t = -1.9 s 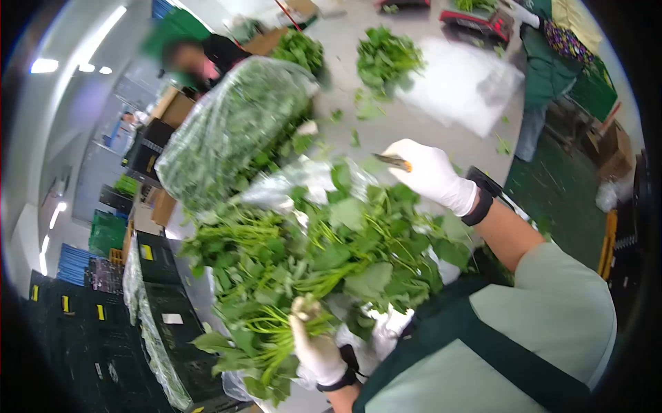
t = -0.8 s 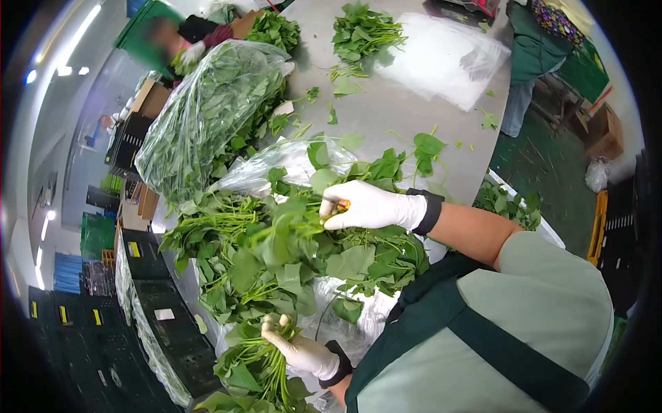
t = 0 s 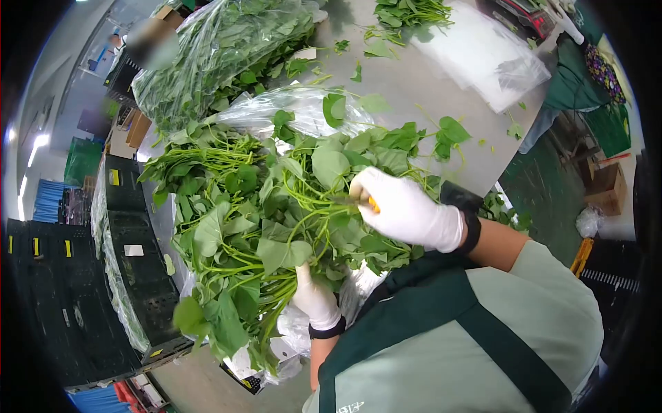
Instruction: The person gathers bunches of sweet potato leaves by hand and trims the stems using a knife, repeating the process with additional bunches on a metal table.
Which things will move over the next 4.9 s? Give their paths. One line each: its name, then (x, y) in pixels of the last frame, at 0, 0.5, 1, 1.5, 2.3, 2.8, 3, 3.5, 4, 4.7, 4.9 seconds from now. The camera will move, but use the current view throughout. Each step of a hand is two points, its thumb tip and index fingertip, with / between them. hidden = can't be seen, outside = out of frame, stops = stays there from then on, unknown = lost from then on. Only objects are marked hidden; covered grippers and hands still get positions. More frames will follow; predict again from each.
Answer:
orange utility knife: (371, 204) (356, 225) (342, 245) (364, 244) (355, 263) (356, 275) (379, 256) (337, 270) (337, 261) (337, 248) (330, 248)
large bunch of sweet potato leaves: (243, 305) (260, 298) (246, 284) (255, 285) (259, 279) (259, 295) (237, 304) (263, 271) (230, 288) (252, 274) (252, 269)
left hand: (304, 257)/(302, 248) (320, 263)/(314, 253) (300, 269)/(309, 260) (316, 262)/(316, 256) (324, 271)/(310, 254) (308, 285)/(302, 269) (279, 284)/(255, 277) (308, 276)/(293, 261) (297, 274)/(266, 258) (299, 271)/(305, 255) (301, 270)/(309, 255)
right hand: (364, 207)/(362, 195) (371, 255)/(373, 253) (326, 259)/(323, 245) (339, 256)/(338, 251) (350, 280)/(338, 267) (353, 280)/(347, 272) (372, 265)/(362, 253) (331, 283)/(331, 270) (382, 242)/(378, 235) (322, 269)/(323, 252) (314, 269)/(316, 258)

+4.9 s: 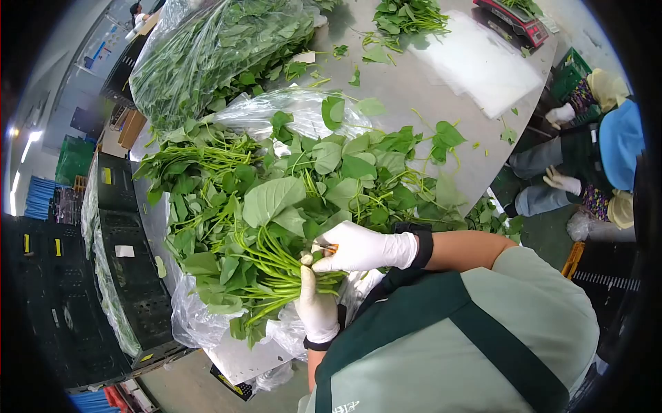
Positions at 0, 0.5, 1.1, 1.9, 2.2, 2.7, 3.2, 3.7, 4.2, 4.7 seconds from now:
orange utility knife: (331, 248) (356, 209) (393, 146) (369, 131) (400, 115) (372, 217) (360, 251) (377, 252) (382, 231) (357, 221)
large bunch of sweet potato leaves: (251, 268) (232, 298) (236, 294) (245, 281) (243, 293) (246, 326) (257, 288) (256, 292) (239, 292) (246, 314)
left hand: (301, 269)/(309, 254) (259, 285)/(266, 277) (271, 282)/(280, 278) (283, 277)/(288, 267) (277, 285)/(283, 275) (292, 293)/(297, 288) (311, 277)/(316, 267) (310, 262)/(310, 258) (287, 274)/(285, 264) (283, 285)/(282, 275)
right hand: (315, 268)/(316, 257) (341, 191)/(353, 185) (367, 158)/(375, 159) (367, 136)/(369, 130) (372, 118)/(373, 110) (355, 230)/(342, 217) (343, 277)/(323, 271) (362, 253)/(346, 242) (373, 242)/(372, 232) (332, 237)/(330, 229)

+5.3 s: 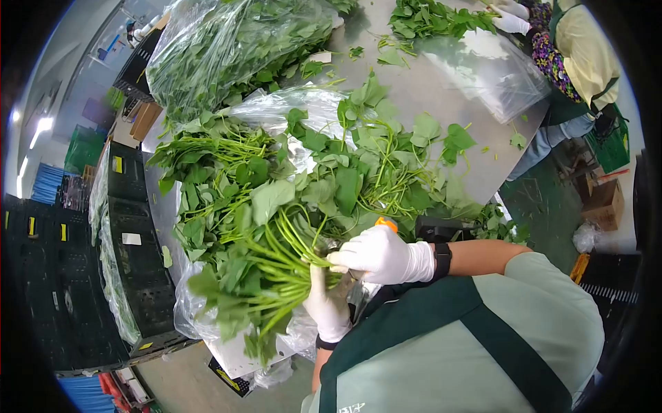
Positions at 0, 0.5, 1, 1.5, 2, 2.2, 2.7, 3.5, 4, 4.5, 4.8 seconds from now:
orange utility knife: (367, 248) (337, 237) (359, 262) (389, 192) (365, 203) (378, 214) (381, 185) (534, 255) (512, 165) (511, 185) (446, 176)
large bunch of sweet potato leaves: (257, 284) (261, 276) (266, 263) (224, 313) (254, 293) (252, 281) (251, 295) (307, 252) (312, 260) (336, 199) (333, 204)
loose leaf and stem scraps: (381, 170) (381, 170) (381, 170) (381, 170) (381, 170) (381, 170) (393, 169) (505, 226) (505, 241) hidden hidden
left hand: (313, 268)/(313, 253) (315, 260)/(324, 248) (312, 262)/(317, 248) (267, 279)/(266, 267) (294, 268)/(300, 262) (302, 257)/(306, 250) (293, 275)/(307, 274) (357, 250)/(369, 251) (374, 244)/(384, 253) (397, 230)/(393, 220) (387, 236)/(382, 223)
right hand: (346, 268)/(336, 260) (324, 245)/(324, 233) (344, 272)/(342, 265) (366, 200)/(366, 193) (352, 210)/(352, 204) (359, 229)/(354, 220) (353, 233)/(333, 201) (511, 259)/(513, 243) (494, 164)/(498, 148) (508, 180)/(511, 175) (432, 180)/(433, 172)

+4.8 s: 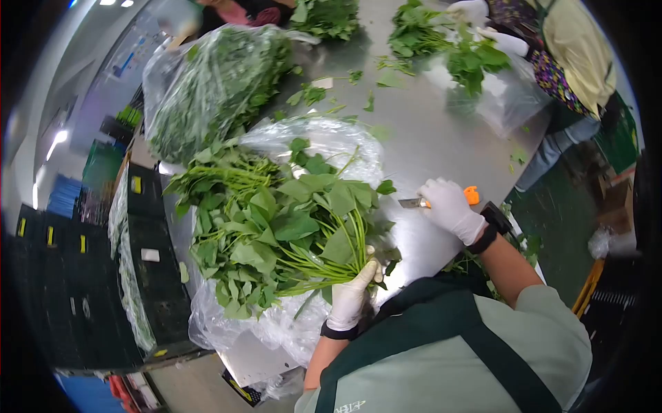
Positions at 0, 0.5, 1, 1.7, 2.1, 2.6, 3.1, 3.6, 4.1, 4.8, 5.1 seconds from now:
orange utility knife: (441, 199) (442, 189) (442, 189) (442, 189) (442, 189) (442, 189) (442, 189) (420, 200) (386, 244) (392, 248) (380, 257)
large bunch of sweet potato leaves: (326, 232) (318, 238) (357, 191) (373, 34) (410, 45) (412, 37) stops
small bunch of sweet potato leaves: hidden hidden hidden hidden hidden hidden hidden (269, 254) (271, 265) (282, 270) (248, 282)
left hand: (373, 262)/(370, 250) (366, 265)/(361, 252) (376, 257)/(354, 242) (372, 235)/(359, 208) (364, 235)/(363, 213) (360, 232)/(357, 220) (360, 240)/(355, 225) (284, 283)/(274, 268) (258, 279)/(245, 260) (261, 304)/(253, 292) (263, 285)/(273, 275)
right hand: (426, 204)/(426, 197) (360, 275)/(357, 249) (367, 235)/(354, 235) (418, 38)/(413, 26) (435, 31)/(429, 25) (433, 34)/(433, 33) (452, 78)/(450, 63) (420, 209)/(418, 195) (380, 255)/(380, 243) (382, 249)/(380, 248) (364, 266)/(359, 259)

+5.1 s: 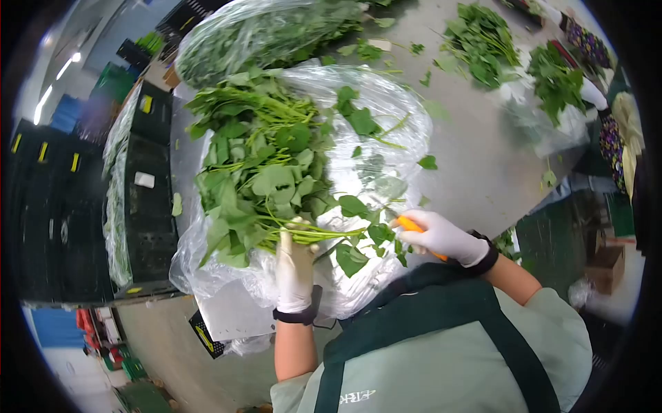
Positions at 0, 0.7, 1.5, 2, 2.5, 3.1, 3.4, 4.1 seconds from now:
orange utility knife: (416, 231) (394, 230) (402, 206) (388, 224) (336, 231) (312, 131) (297, 108) (444, 150)
small bunch of sweet potato leaves: (264, 227) (317, 233) (295, 249) (268, 233) (291, 192) (219, 249) (228, 253) (258, 243)
handful of untrimmed sweet potato leaves: (253, 106) (253, 106) (253, 106) (253, 106) (253, 106) (253, 106) (258, 103) (373, 111)
left hand: (282, 233)/(294, 224) (327, 242)/(338, 230) (372, 254)/(376, 234) (335, 237)/(340, 225) (343, 248)/(352, 253) (282, 250)/(285, 242) (291, 254)/(289, 246) (328, 249)/(328, 239)
right hand: (403, 236)/(395, 227) (398, 238)/(397, 224) (378, 220)/(373, 218) (365, 232)/(371, 232) (337, 237)/(316, 216) (298, 148)/(314, 134) (290, 122)/(297, 105) (434, 160)/(427, 138)

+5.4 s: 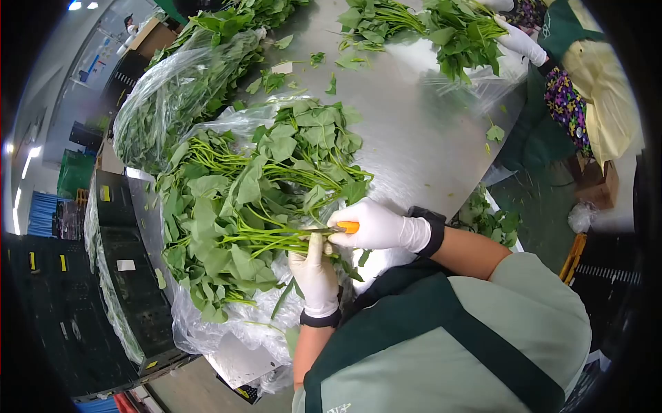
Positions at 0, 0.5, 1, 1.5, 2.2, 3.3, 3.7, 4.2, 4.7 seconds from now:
orange utility knife: (348, 227) (374, 230) (362, 232) (340, 264) (334, 181) (378, 221) (341, 249) (324, 245) (341, 252)
small bunch of sweet potato leaves: (259, 246) (236, 275) (222, 286) (229, 286) (237, 282) (217, 288) (228, 303) (240, 289) (249, 273)
left hand: (315, 233)/(314, 231) (279, 248)/(277, 244) (297, 261)/(286, 259) (315, 268)/(305, 262) (287, 264)/(290, 259) (241, 254)/(246, 247) (261, 281)/(267, 271) (283, 270)/(274, 255) (313, 268)/(300, 251)
right hand: (336, 238)/(335, 228) (370, 238)/(364, 223) (348, 241)/(346, 228) (330, 272)/(331, 263) (328, 184)/(329, 181) (367, 230)/(367, 221) (339, 257)/(338, 247) (314, 262)/(310, 243) (329, 269)/(333, 263)

